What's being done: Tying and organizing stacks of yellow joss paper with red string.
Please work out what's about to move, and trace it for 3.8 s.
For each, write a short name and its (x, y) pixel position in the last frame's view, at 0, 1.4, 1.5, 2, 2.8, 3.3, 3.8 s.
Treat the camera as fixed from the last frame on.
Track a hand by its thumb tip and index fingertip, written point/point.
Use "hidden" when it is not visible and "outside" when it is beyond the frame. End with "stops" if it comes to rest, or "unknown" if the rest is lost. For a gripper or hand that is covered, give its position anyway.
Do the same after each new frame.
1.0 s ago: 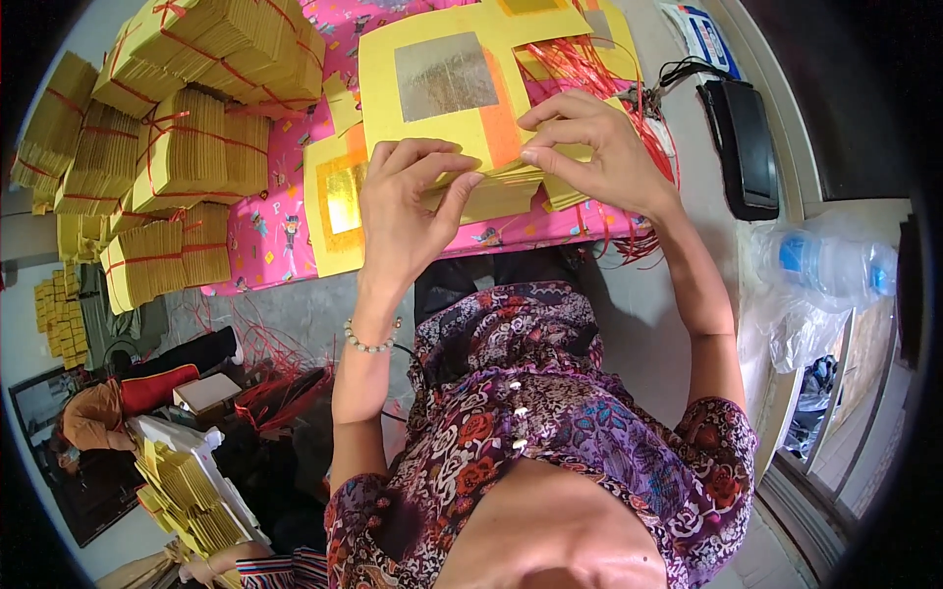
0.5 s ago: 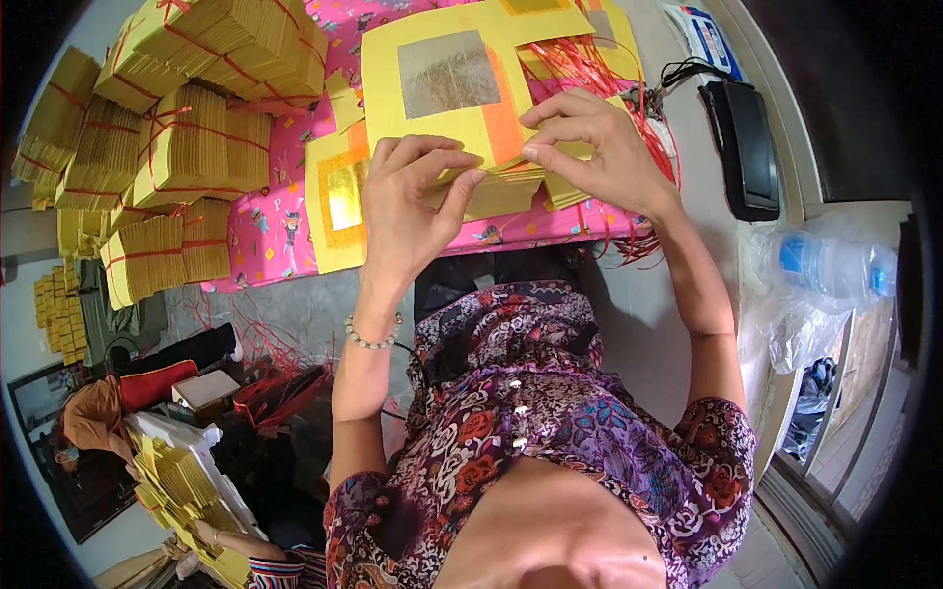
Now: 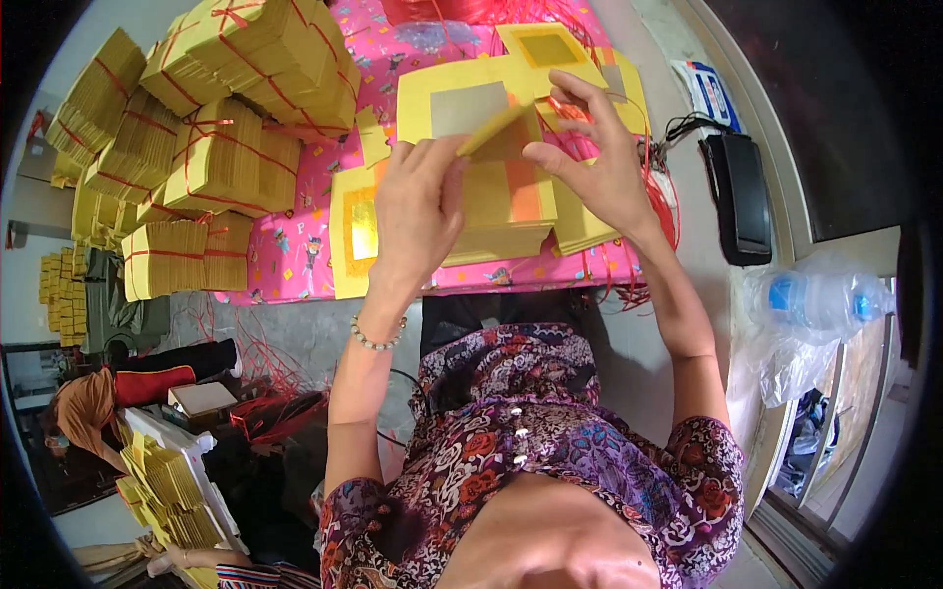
thin bunch of yellow joss paper sheets with silver foil: (497, 128) (504, 138) (506, 139) (521, 144) (530, 156) (541, 154) (569, 144)
left hand: (457, 171)/(466, 149) (478, 117)/(478, 98) (479, 116)/(479, 95) (495, 138)/(486, 98) (501, 144)/(494, 110) (517, 126)/(518, 100) (548, 113)/(549, 99)
right hand: (525, 157)/(551, 83) (515, 135)/(512, 103) (515, 136)/(513, 101) (531, 154)/(536, 102) (566, 123)/(550, 117) (610, 104)/(599, 126) (603, 156)/(591, 171)

